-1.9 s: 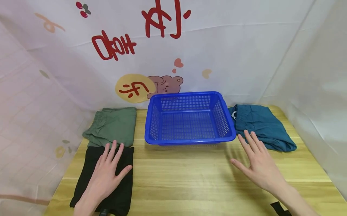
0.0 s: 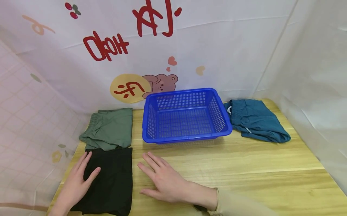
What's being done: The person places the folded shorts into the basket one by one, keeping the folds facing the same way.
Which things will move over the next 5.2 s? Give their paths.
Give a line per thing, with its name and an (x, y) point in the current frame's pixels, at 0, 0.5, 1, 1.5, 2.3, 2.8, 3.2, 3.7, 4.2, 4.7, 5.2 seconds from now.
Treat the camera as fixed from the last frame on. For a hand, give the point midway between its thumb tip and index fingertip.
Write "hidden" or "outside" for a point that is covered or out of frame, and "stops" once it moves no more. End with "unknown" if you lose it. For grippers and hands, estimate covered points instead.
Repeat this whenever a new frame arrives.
folded black shorts: (105, 182) (105, 182) (105, 180) (108, 180) (129, 180) (150, 177) (167, 177) (187, 173) (191, 173) stops
left hand: (94, 160) (89, 162) (89, 165) (89, 165) (109, 169) (130, 167) (147, 166) (166, 161) (173, 161) stops
right hand: (138, 178) (128, 173) (125, 169) (128, 168) (146, 161) (164, 159) (181, 158) (202, 155) (208, 164) (204, 161) (202, 160)

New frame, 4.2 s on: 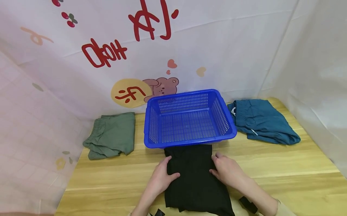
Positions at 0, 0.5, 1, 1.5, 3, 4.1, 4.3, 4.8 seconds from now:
folded black shorts: (195, 179) (194, 178) (194, 179) (194, 181) (193, 160) (185, 146) (182, 135) (176, 114)
left hand: (175, 166) (175, 163) (175, 163) (177, 167) (167, 154) (158, 138) (155, 129) (150, 108)
right hand: (213, 168) (208, 165) (205, 165) (204, 168) (213, 147) (208, 130) (204, 121) (194, 98)

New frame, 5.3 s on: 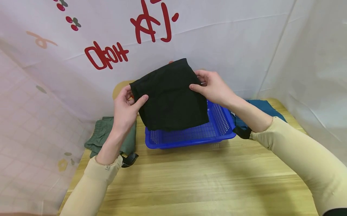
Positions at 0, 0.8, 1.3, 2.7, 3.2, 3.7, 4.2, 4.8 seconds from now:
folded black shorts: (170, 97) (177, 115) (180, 122) (181, 126) stops
left hand: (143, 91) (156, 105) (162, 111) (167, 122) (168, 127) (170, 116) (176, 116) (192, 135)
right hand: (189, 82) (191, 99) (193, 109) (194, 114) (195, 120) (196, 120) (200, 120) (216, 131)

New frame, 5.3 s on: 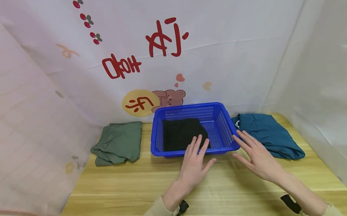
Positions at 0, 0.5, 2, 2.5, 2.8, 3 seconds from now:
folded teal shorts: (267, 134) (267, 134) (267, 134) (267, 134) (255, 130) (255, 131)
left hand: (213, 149) (226, 154) (257, 164) (254, 151) stops
right hand: (234, 146) (248, 148) (282, 143) (283, 136) (282, 136) (281, 141)

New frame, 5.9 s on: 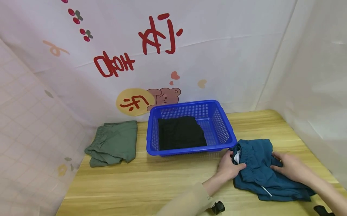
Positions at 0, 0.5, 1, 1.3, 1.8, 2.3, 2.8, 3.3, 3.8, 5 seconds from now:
folded teal shorts: (263, 171) (245, 178) (224, 183) (213, 184) (210, 184) (210, 184) (210, 182) (215, 181) (209, 169) (205, 159)
left hand: (241, 159) (223, 166) (203, 170) (190, 170) (191, 167) (190, 166) (190, 166) (196, 171) (187, 160) (176, 150)
right hand: (274, 161) (255, 168) (235, 174) (222, 176) (218, 173) (224, 174) (226, 173) (231, 173) (231, 164) (228, 152)

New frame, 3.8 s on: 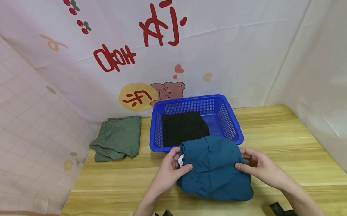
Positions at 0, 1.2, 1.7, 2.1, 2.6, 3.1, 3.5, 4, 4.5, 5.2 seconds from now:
folded teal shorts: (214, 168) (210, 158) (205, 154) (199, 143) (190, 125) (186, 106) (184, 109) (185, 111) (186, 122) (187, 127)
left hand: (191, 158) (179, 149) (174, 146) (166, 137) (158, 120) (154, 104) (156, 103) (160, 104) (163, 114) (168, 119)
right hand: (237, 163) (235, 152) (230, 148) (224, 134) (213, 112) (210, 94) (205, 96) (201, 99) (200, 111) (198, 117)

